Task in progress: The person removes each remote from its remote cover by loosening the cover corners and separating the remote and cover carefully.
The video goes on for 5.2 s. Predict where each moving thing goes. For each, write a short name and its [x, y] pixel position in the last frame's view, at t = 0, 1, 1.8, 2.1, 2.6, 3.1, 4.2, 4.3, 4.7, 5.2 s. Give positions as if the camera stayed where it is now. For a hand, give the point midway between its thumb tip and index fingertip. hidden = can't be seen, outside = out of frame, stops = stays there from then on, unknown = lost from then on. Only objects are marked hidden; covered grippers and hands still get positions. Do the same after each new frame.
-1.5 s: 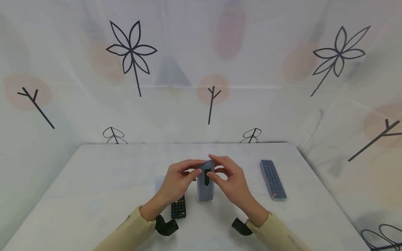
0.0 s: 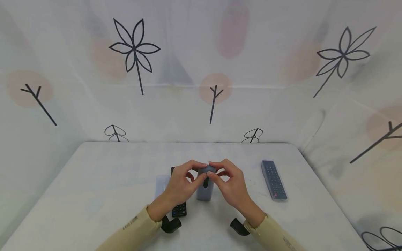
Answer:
right hand: [214, 170] [216, 168] [218, 167] [219, 167] [218, 165] [218, 161] [218, 166] [218, 165] [218, 161] [218, 161]

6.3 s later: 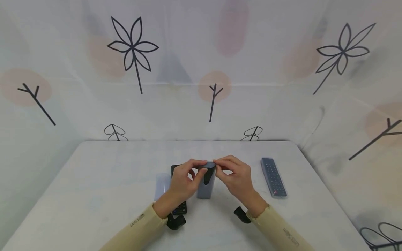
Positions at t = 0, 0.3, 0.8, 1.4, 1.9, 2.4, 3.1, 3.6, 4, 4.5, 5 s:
right hand: [221, 165] [221, 165] [224, 165] [219, 167] [221, 166] [218, 169] [217, 170] [217, 171] [217, 171] [217, 172] [220, 167]

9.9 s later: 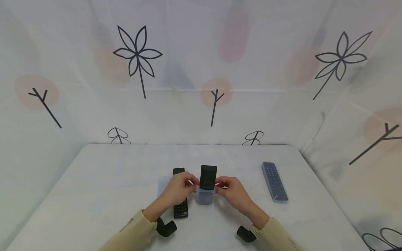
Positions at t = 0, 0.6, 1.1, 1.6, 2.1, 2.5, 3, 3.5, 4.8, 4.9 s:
left hand: [202, 187] [203, 190] [203, 193] [203, 194] [203, 196] [203, 195] [203, 196] [203, 197] [209, 200] [208, 201]
right hand: [219, 187] [218, 190] [218, 194] [217, 196] [217, 199] [217, 199] [216, 199] [216, 198] [221, 185] [221, 182]

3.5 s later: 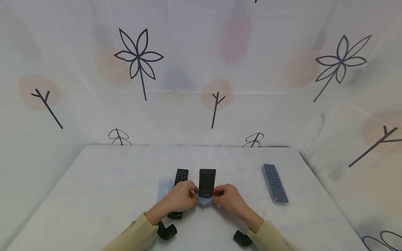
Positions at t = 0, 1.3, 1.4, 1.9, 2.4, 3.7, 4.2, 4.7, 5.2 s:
translucent bluish remote cover: [205, 202] [207, 201] [207, 201] [207, 201] [208, 200] [183, 176] stops
left hand: [203, 199] [209, 202] [209, 203] [208, 203] [210, 202] [190, 184] [190, 181] [186, 177] [186, 173]
right hand: [217, 200] [221, 187] [221, 184] [219, 174] [225, 171] [234, 173] [229, 179] [230, 181] [230, 184]

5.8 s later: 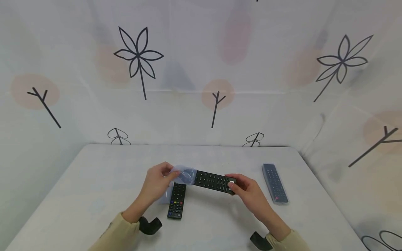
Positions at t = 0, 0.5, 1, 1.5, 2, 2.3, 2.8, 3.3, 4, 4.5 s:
black remote control: [211, 181] [214, 183] [214, 183] [214, 183] [216, 184] [217, 184] [219, 183] [224, 182] [228, 183] [231, 187]
translucent bluish remote cover: [184, 175] [184, 177] [184, 178] [184, 178] [180, 177] [180, 177] [179, 176] [177, 175] [189, 186] [191, 189]
left hand: [183, 173] [180, 175] [181, 177] [181, 177] [177, 177] [178, 177] [177, 176] [176, 175] [189, 184] [192, 183]
right hand: [233, 180] [236, 182] [237, 183] [237, 183] [240, 183] [242, 183] [245, 182] [248, 180] [252, 175] [255, 174]

